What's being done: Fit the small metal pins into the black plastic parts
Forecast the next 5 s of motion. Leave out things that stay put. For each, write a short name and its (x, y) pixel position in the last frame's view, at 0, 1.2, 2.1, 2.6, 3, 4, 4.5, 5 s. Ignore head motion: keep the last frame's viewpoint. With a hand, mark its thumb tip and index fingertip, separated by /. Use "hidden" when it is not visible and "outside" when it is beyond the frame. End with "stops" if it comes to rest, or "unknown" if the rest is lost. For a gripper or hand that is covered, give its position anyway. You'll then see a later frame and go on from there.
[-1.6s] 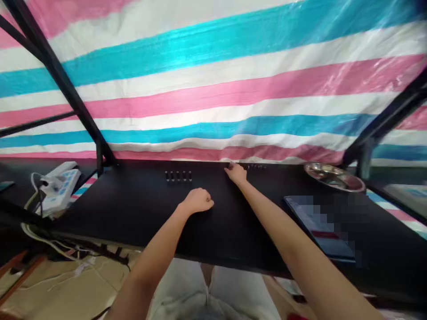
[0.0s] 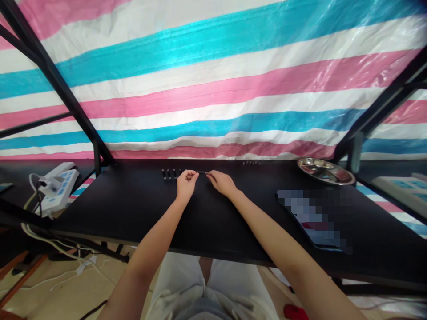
black plastic part with metal tip: (207, 173) (207, 175) (207, 172) (207, 172) (207, 172) (200, 170) (191, 172) (192, 172)
left hand: (197, 174)/(196, 175) (202, 181)/(206, 174) (204, 185)/(206, 168) (204, 186)/(207, 169) (204, 185)/(206, 169) (188, 171)/(190, 167) (181, 169)/(183, 167) (200, 180)/(205, 177)
right hand: (208, 176)/(208, 177) (210, 176)/(208, 175) (208, 176)/(206, 173) (208, 175)/(206, 173) (208, 175)/(206, 172) (200, 175)/(202, 175) (191, 177)/(193, 178) (203, 180)/(203, 178)

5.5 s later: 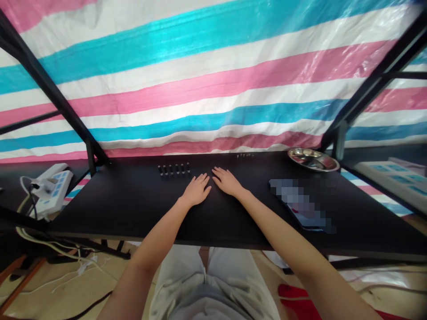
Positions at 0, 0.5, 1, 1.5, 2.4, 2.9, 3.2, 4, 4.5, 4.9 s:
black plastic part with metal tip: (188, 167) (188, 167) (188, 167) hidden hidden (205, 173) (205, 175) (203, 178) stops
right hand: (214, 178)/(211, 171) (214, 178)/(211, 171) (214, 178)/(211, 171) (214, 178)/(212, 171) (214, 177)/(212, 171) (217, 170)/(212, 171) stops

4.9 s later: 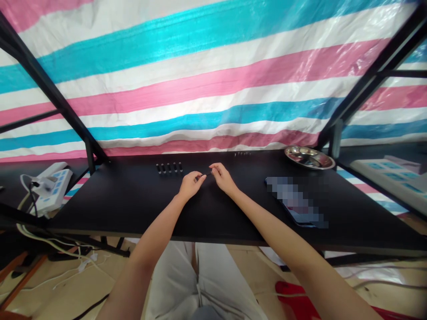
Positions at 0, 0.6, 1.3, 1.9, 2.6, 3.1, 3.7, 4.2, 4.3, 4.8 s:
black plastic part with metal tip: (199, 177) (207, 171) (202, 174) (207, 174) (219, 156) stops
black plastic part with metal tip: (180, 167) (180, 167) (180, 167) (180, 167) (180, 167) (180, 167) hidden hidden hidden (197, 172)
left hand: (205, 176)/(203, 178) (202, 174)/(199, 178) (201, 177)/(198, 175) (198, 178)/(199, 178) (199, 179)/(202, 180) (200, 180)/(203, 180) (184, 174)/(177, 159) (184, 171)/(178, 157) (184, 169)/(178, 157) (193, 171)/(195, 169)
right hand: (213, 169)/(210, 168) (215, 168)/(210, 168) (207, 177)/(203, 176) (207, 176)/(206, 175) (217, 158)/(217, 158) (221, 160)/(219, 159) (220, 160)/(221, 155) (211, 172)/(209, 167) stops

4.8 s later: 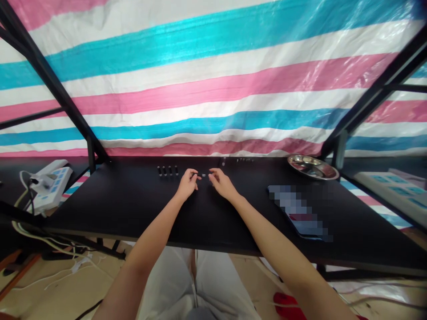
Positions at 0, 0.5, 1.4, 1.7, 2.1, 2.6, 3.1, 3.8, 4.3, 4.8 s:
black plastic part with metal tip: (199, 176) (202, 178) (203, 176) (208, 175) (203, 174) (202, 179) (224, 164) stops
left hand: (195, 175)/(196, 173) (204, 178)/(202, 176) (198, 172)/(197, 181) (198, 173)/(195, 184) (201, 175)/(198, 185) (201, 175)/(197, 186) (201, 180)/(197, 189) (204, 183)/(199, 191) (205, 184)/(200, 192) (200, 180)/(201, 181)
right hand: (210, 176)/(209, 172) (211, 173)/(208, 172) (209, 178)/(206, 177) (213, 179)/(212, 180) (203, 180)/(203, 180) (202, 183)/(202, 182) (217, 167)/(219, 168) (219, 164)/(220, 164) (224, 167)/(225, 167) (223, 169)/(229, 165)

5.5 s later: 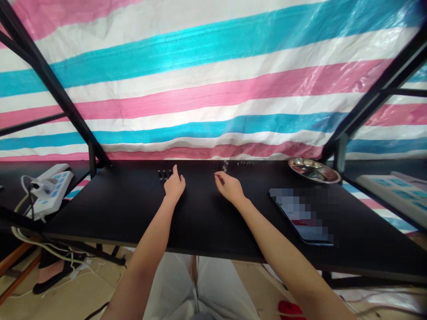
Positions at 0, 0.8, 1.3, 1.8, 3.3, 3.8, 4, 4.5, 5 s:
black plastic part with metal tip: (188, 177) (204, 181) (207, 182) (208, 182) (203, 179) (205, 186) (204, 187) (224, 169) (223, 168)
left hand: (182, 177)/(175, 165) (207, 182)/(203, 180) (202, 186)/(205, 181) (203, 186)/(206, 182) (204, 182)/(202, 185) (204, 183)/(201, 189) (204, 184)/(201, 190) (198, 182)/(198, 188) (198, 183)/(198, 189)
right hand: (217, 178)/(214, 175) (213, 176)/(209, 174) (213, 175)/(210, 175) (213, 174)/(212, 174) (207, 184)/(205, 182) (204, 191)/(207, 192) (204, 191)/(208, 193) (221, 173)/(223, 175) (220, 173)/(221, 173)

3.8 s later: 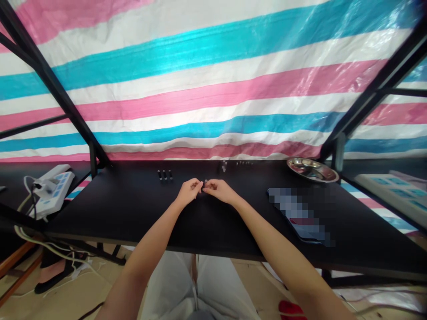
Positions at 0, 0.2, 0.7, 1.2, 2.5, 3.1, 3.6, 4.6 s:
black plastic part with metal tip: (204, 185) (202, 187) (223, 169) (222, 168) (224, 172) stops
black plastic part with metal tip: (169, 174) (169, 174) (169, 174) (169, 174) (169, 174) (170, 174) (171, 174) (200, 184)
left hand: (203, 183)/(200, 188) (203, 184)/(200, 189) (197, 181)/(197, 188) (197, 182)/(197, 189) (191, 179)/(192, 180) (175, 177)/(168, 168) (173, 177)/(173, 174) (202, 184)/(201, 183)
right hand: (203, 190)/(206, 191) (203, 190)/(207, 192) (220, 173)/(222, 175) (219, 172)/(220, 173) (223, 178)/(226, 175) (214, 182)/(215, 185) (214, 182)/(215, 186) (207, 187)/(203, 183)

